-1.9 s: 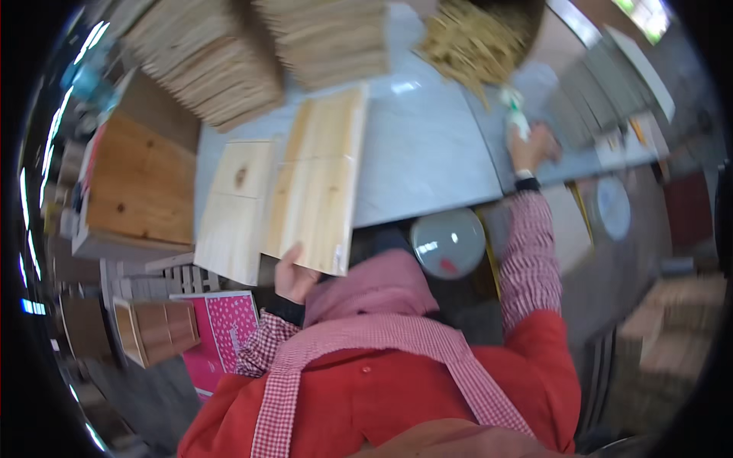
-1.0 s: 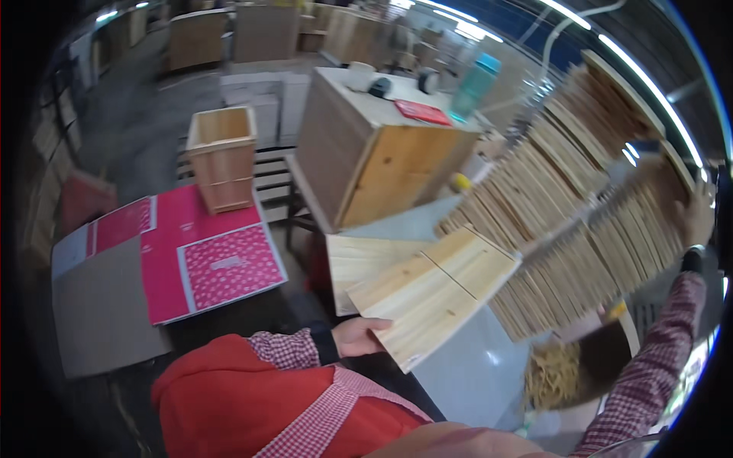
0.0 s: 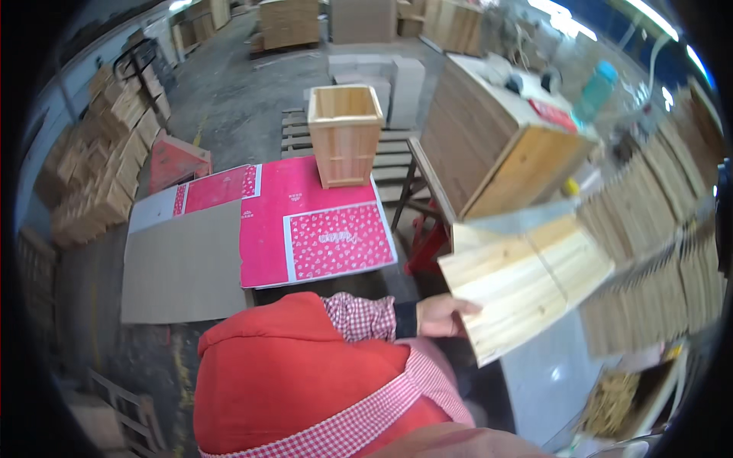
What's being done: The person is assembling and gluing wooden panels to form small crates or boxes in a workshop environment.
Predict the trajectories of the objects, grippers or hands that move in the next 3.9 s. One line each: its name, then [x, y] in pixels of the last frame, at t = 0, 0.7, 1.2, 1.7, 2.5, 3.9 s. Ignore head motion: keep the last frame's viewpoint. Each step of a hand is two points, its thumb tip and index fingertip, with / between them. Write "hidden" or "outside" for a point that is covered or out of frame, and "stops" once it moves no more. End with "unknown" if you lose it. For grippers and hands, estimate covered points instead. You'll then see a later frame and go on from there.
grooved wooden side panel: [527, 284] [346, 90] [379, 93] [393, 100] [252, 200] [367, 90]
pale grooved wooden panel: hidden [480, 114] [474, 127] [468, 127] [336, 198] [452, 151]
left hand: [478, 307]/[491, 294] [350, 147]/[341, 125] [389, 159]/[377, 139] [402, 172]/[395, 157] [280, 273]/[262, 261] [364, 160]/[359, 156]
right hand: [609, 453]/[632, 449] [460, 180]/[458, 149] [442, 202]/[447, 163] [430, 205]/[430, 169] [483, 111]/[486, 101] [599, 67]/[590, 43]

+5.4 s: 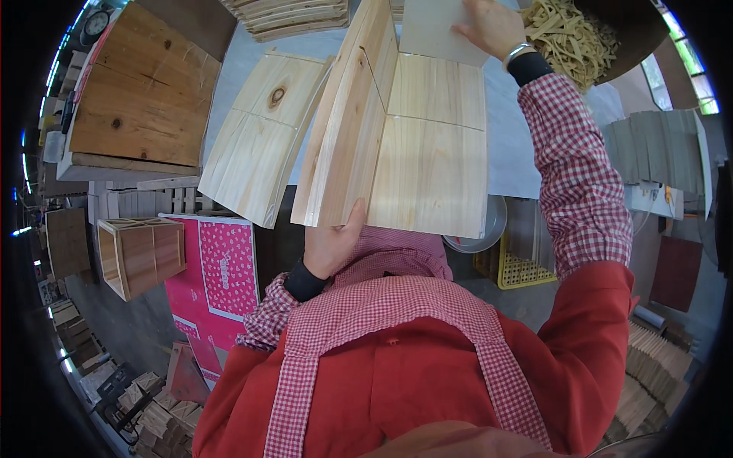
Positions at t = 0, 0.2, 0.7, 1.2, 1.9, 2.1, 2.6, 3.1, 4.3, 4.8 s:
grooved wooden side panel: [347, 120] [358, 122] [365, 128] [364, 142] [345, 121] [346, 121] [368, 139] [382, 133] [385, 135] [393, 127]
thin pale gray board: [441, 29] [445, 31] [443, 38] [440, 55] [463, 72] stops
thin brownish divider board: hidden hidden hidden hidden [604, 274] [595, 253] [658, 267] [468, 132] stops
left hand: [360, 205]/[350, 187] [368, 209]/[357, 190] [375, 223]/[364, 201] [376, 243]/[360, 214] [368, 234]/[357, 206] [371, 250]/[359, 218] [391, 246]/[376, 216] [391, 226]/[381, 215] [398, 236]/[391, 239] [403, 236]/[394, 244]
right hand: [462, 25]/[472, 10] [462, 27]/[469, 12] [455, 35]/[460, 17] [452, 51]/[456, 31] [596, 219]/[619, 224] [592, 284]/[599, 299] [642, 312]/[651, 307] [529, 124]/[526, 112] [491, 116]/[507, 101] [493, 115]/[513, 108]

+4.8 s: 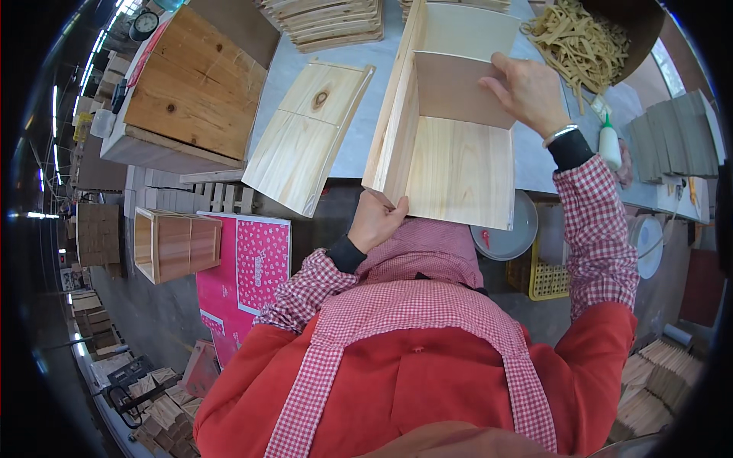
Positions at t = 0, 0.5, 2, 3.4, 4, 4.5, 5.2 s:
grooved wooden side panel: [396, 109] [416, 106] [368, 152] [364, 123] [359, 119] [367, 120] [376, 124]
wooden side panel with small knots: hidden hidden hidden [560, 141] [542, 142] [532, 138] [535, 129]
left hand: [404, 196]/[395, 207] [409, 218]/[406, 192] unknown
right hand: [484, 79]/[502, 73] [489, 88]/[505, 80] [407, 129]/[467, 10] [549, 209]/[565, 186] [534, 220]/[542, 202] [520, 221]/[528, 205] [519, 216]/[524, 202]

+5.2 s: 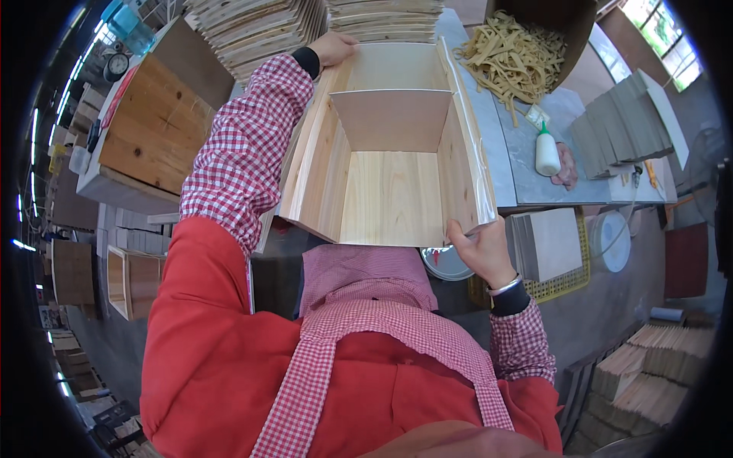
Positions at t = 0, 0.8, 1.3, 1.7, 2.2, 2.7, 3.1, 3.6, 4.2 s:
grooved wooden side panel: [321, 155] [325, 152] [326, 156] [320, 155] [321, 163] [322, 153] [327, 152] [278, 208] [278, 208]
wooden panel with dark knot: [256, 169] [256, 169] [256, 169] [256, 169] [256, 169] [256, 169] [256, 169] [254, 182] [181, 120]
pale grooved wooden panel: [393, 195] [393, 195] [393, 195] [393, 195] [391, 194] [394, 199] [394, 198] [395, 219] [395, 219]
thin pale gray board: [394, 66] [394, 66] [394, 66] [394, 66] [389, 65] [383, 68] [377, 69] [294, 130] [294, 130]
wooden side panel with small knots: [463, 143] [468, 148] [470, 153] [472, 154] [474, 150] [474, 155] [476, 146] [483, 138] [487, 226]
left hand: [358, 47]/[359, 47] [374, 49]/[364, 56] [375, 51]/[367, 54] [371, 53]/[358, 56] [346, 54]/[366, 64] [336, 110]/[347, 114] [342, 107]/[354, 113] [234, 219]/[245, 212] [215, 178]/[188, 133]
right hand: [454, 226]/[458, 213] [466, 70]/[454, 88] [469, 77]/[459, 93] [467, 72]/[461, 94] [458, 71]/[452, 81] [475, 125]/[451, 129] [499, 160]/[480, 160] [551, 185]/[536, 180] [429, 333]/[417, 344]

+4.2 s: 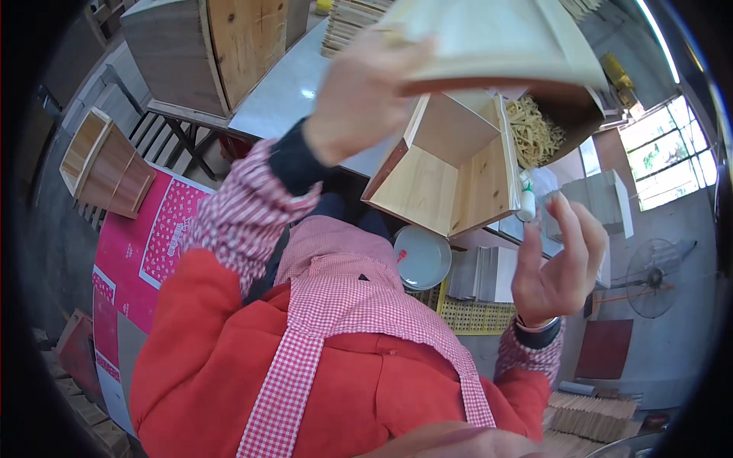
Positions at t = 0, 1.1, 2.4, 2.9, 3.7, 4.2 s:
wooden panel with dark knot: [493, 44] [478, 126] [503, 147] [506, 143] [499, 135] [499, 135]
left hand: [397, 77]/[427, 38] [418, 157]/[429, 122] [409, 143]/[425, 118] [385, 141]/[398, 113] [349, 123]/[349, 97] [502, 227]/[537, 182]
right hand: [545, 217]/[570, 194] [501, 183]/[488, 148] [523, 215]/[539, 197] [519, 213]/[529, 195] [528, 190]/[527, 193] [520, 227]/[529, 219]

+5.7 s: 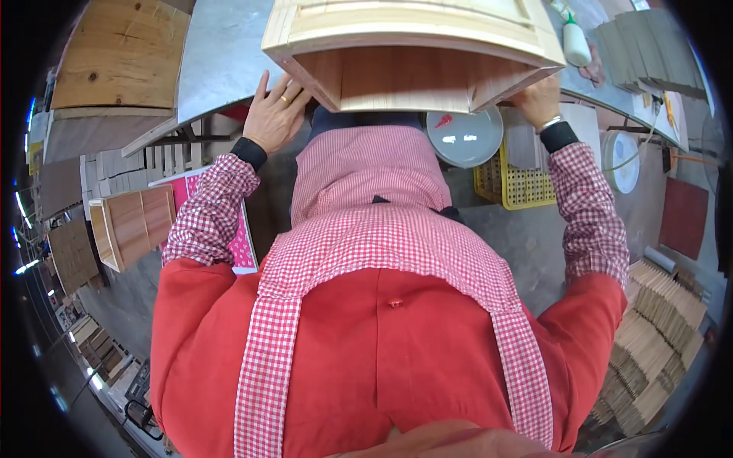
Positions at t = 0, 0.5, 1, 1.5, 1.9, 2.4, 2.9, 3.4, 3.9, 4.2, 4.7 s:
tan rubber band: [286, 76] [343, 5] outside outside outside outside outside outside outside outside hidden
tan rubber band: hidden hidden hidden hidden hidden outside outside outside [327, 131] [377, 73] [394, 103]
left hand: [296, 115]/[311, 88] [456, 70]/[514, 49] [514, 80]/[539, 65] [346, 37]/outside [285, 71]/[279, 31] [265, 87]/[266, 51] [265, 78]/[265, 49] [250, 48]/outside [321, 140]/[315, 103] [250, 102]/[226, 107] [290, 117]/[303, 99]
right hand: [504, 93]/[504, 84] [495, 56]/[504, 40] outside outside outside outside outside outside [387, 141]/[397, 117] [580, 87]/[598, 107] [511, 101]/[514, 103]

